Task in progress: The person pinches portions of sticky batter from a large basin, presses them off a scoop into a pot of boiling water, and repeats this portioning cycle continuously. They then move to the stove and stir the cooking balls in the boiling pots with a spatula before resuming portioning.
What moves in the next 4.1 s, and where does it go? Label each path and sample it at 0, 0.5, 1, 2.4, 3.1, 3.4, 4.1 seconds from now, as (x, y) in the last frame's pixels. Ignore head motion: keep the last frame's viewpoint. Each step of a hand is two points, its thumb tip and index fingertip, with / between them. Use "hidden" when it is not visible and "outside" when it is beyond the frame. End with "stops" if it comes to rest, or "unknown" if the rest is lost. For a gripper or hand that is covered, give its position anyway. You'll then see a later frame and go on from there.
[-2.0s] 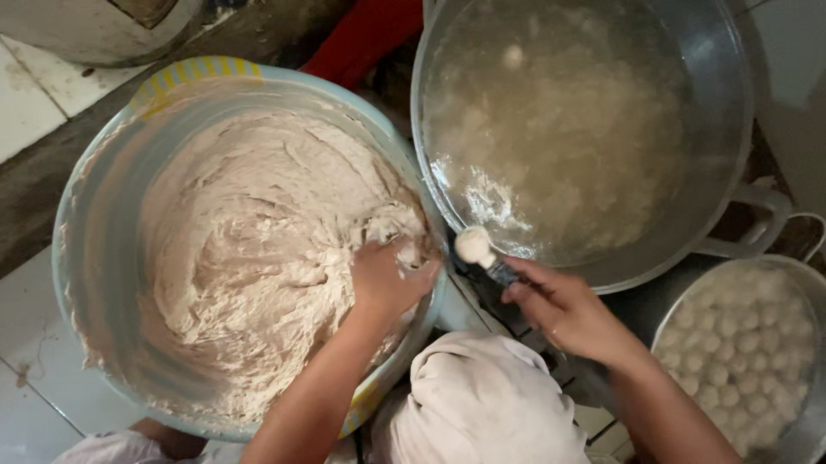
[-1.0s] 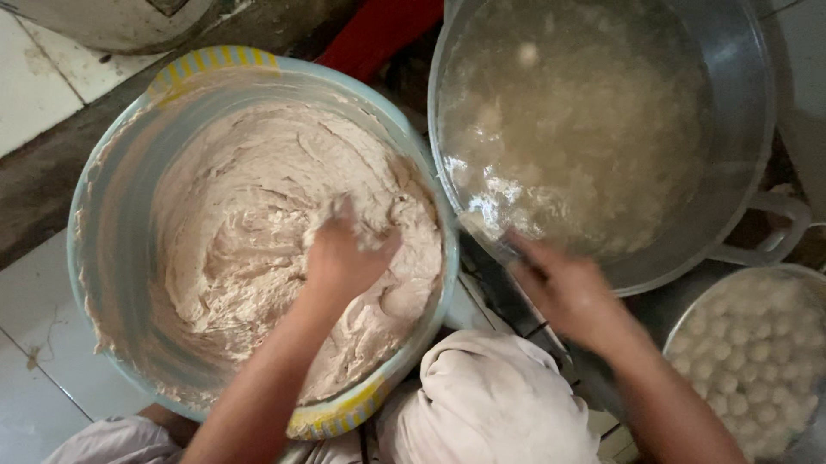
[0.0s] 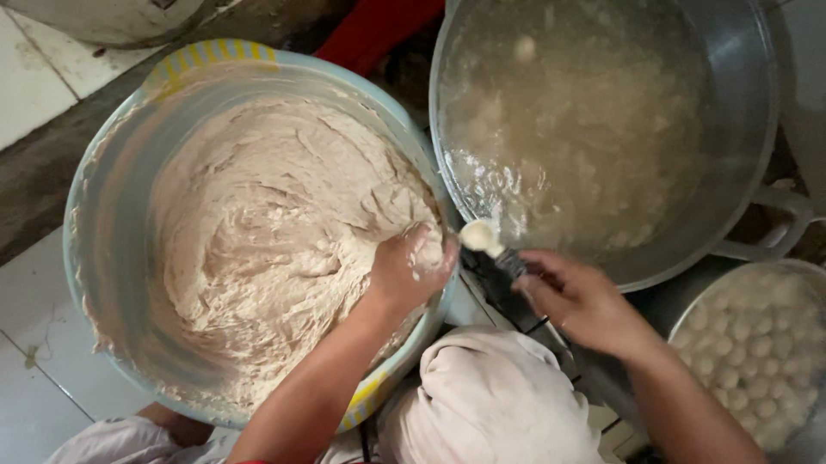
small white scoop with dark handle: (496, 250) (476, 266) (549, 234) (486, 250) (523, 245) (570, 233) (477, 250)
left hand: (453, 246)/(433, 243) (458, 252)/(439, 234) (453, 242)/(432, 248) (462, 248)/(441, 239) (437, 235)/(422, 233) (443, 235)/(424, 237) (432, 230)/(384, 192)
right hand: (526, 283)/(518, 256) (508, 301)/(494, 268) (562, 268)/(562, 238) (512, 290)/(507, 257) (548, 279)/(538, 252) (582, 259)/(588, 232) (501, 281)/(495, 255)

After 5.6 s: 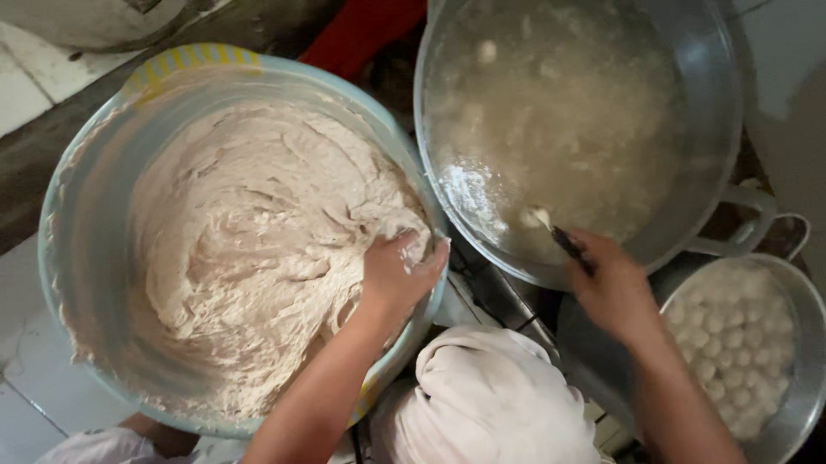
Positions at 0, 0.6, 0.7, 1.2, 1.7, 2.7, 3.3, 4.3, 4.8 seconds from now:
small white scoop with dark handle: (555, 232) (456, 254) (459, 247) (559, 171) (470, 244) (507, 228) (481, 223) (515, 207) (451, 258)
left hand: (442, 245)/(416, 238) (442, 249)/(430, 222) (426, 243)/(405, 200) (437, 235)/(418, 223) (446, 243)/(426, 237) (441, 234)/(423, 244) (427, 264)/(380, 227) (423, 229)/(408, 228) (438, 249)/(428, 239)
right hand: (569, 261)/(573, 229) (482, 282)/(467, 255) (484, 272)/(470, 246) (560, 187)/(567, 161) (500, 278)/(488, 252) (526, 267)/(520, 238) (503, 252)/(493, 226) (528, 240)/(530, 225) (478, 288)/(465, 268)

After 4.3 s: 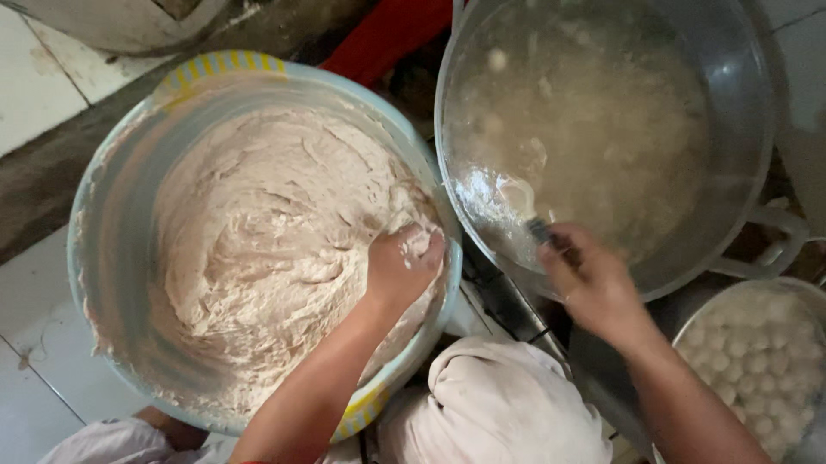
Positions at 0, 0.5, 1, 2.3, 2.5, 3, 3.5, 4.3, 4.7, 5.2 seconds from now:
small white scoop with dark handle: (532, 219) (465, 268) (542, 218) (559, 164) (545, 183) (466, 254) (540, 196) (501, 198) (486, 221) (453, 241)
left hand: (437, 237)/(422, 235) (452, 258)/(442, 247) (446, 241)/(431, 245) (435, 244)/(421, 245) (448, 236)/(429, 244) (454, 251)/(435, 237) (448, 241)/(427, 239) (446, 248)/(421, 248) (440, 242)/(428, 241) (424, 238)/(387, 201)
right hand: (544, 254)/(547, 237) (490, 300)/(479, 279) (558, 249)/(563, 219) (554, 176)/(566, 151) (557, 218)/(555, 197) (503, 282)/(489, 258) (553, 233)/(550, 207) (515, 235)/(508, 197) (510, 253)/(507, 221) (481, 270)/(467, 246)

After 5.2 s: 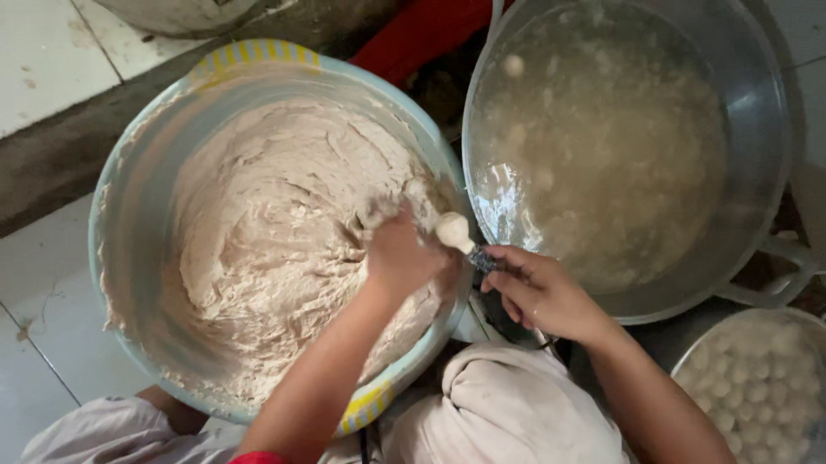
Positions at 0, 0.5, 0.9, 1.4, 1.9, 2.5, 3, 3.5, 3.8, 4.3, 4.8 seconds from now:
small white scoop with dark handle: (469, 246) (513, 145) (511, 185) (468, 242) (529, 177) (507, 225) (534, 217) (499, 229) (608, 178) (541, 228) (479, 272)
left hand: (439, 241)/(404, 202) (446, 240)/(400, 217) (457, 224)/(439, 231) (455, 239)/(440, 226) (460, 225)/(444, 229) (461, 238)/(436, 226) (462, 235)/(443, 236) (442, 227)/(434, 201) (418, 128)/(363, 101) (467, 243)/(448, 248) (466, 264)/(459, 251)
right hand: (495, 277)/(481, 252) (505, 164)/(512, 126) (528, 218)/(521, 198) (502, 270)/(487, 248) (540, 210)/(541, 181) (531, 260)/(521, 224) (543, 246)/(537, 249) (519, 260)/(508, 233) (604, 203)/(621, 170) (561, 266)/(553, 250) (506, 305)/(491, 283)

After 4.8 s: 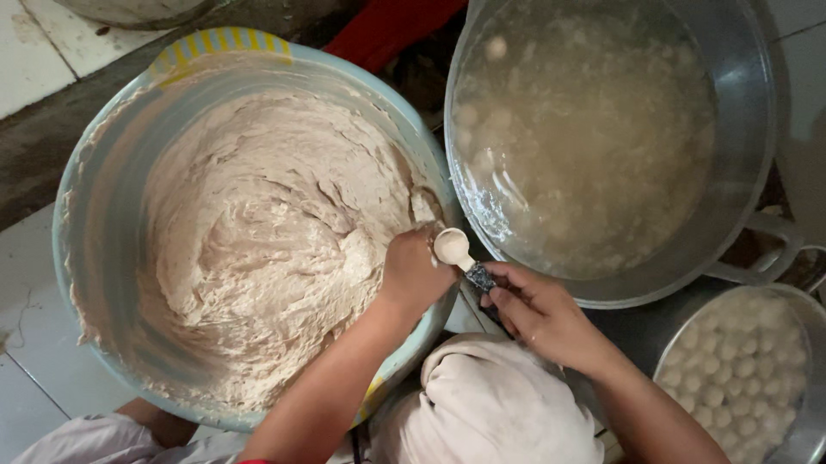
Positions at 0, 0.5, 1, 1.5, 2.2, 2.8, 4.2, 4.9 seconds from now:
small white scoop with dark handle: (467, 263) (560, 204) (467, 275) (532, 232) (485, 261) (623, 205) (487, 266) (594, 214)
left hand: (453, 256)/(445, 242) (449, 238)/(431, 244) (460, 264)/(445, 250) (450, 249)/(431, 247) (442, 248)/(405, 210) (441, 248)/(428, 256) (466, 270)/(451, 252) (439, 226)/(414, 195)
right hand: (495, 295)/(479, 273) (569, 237)/(571, 209) (493, 302)/(475, 278) (550, 262)/(546, 227) (512, 295)/(502, 271) (622, 242)/(637, 221) (509, 301)/(504, 262) (605, 245)/(613, 216)

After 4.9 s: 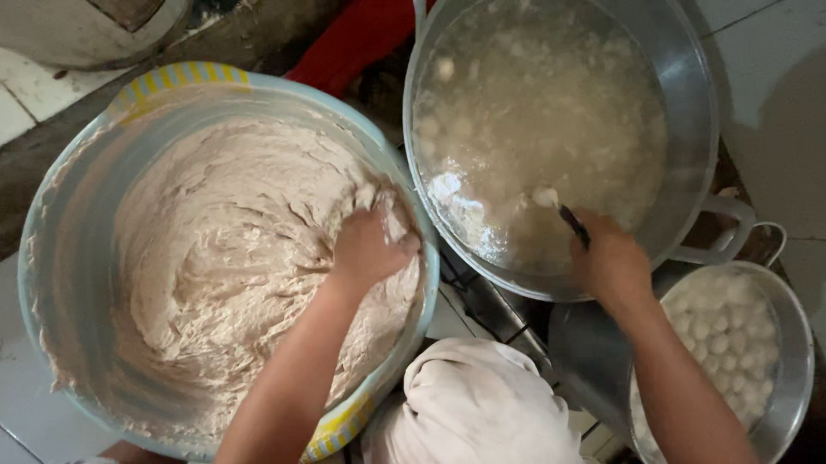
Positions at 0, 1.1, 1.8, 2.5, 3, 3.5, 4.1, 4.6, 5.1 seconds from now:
small white scoop with dark handle: (561, 210) (460, 269) (474, 262) (542, 219) (457, 274) (472, 247) (476, 246) (467, 256) (539, 207)
left hand: (414, 235)/(388, 207) (429, 268)/(419, 244) (434, 252)/(418, 259) (430, 262)/(406, 264) (437, 274)/(424, 263) (410, 279)/(369, 276) (428, 256)/(416, 260) (429, 253)/(408, 254) (432, 248)/(420, 265)
right hand: (575, 239)/(579, 211) (492, 296)/(478, 273) (500, 297)/(490, 267) (555, 249)/(550, 220) (486, 300)/(475, 269) (494, 273)/(481, 252) (502, 271)/(495, 257) (501, 276)/(485, 263) (559, 238)/(550, 222)

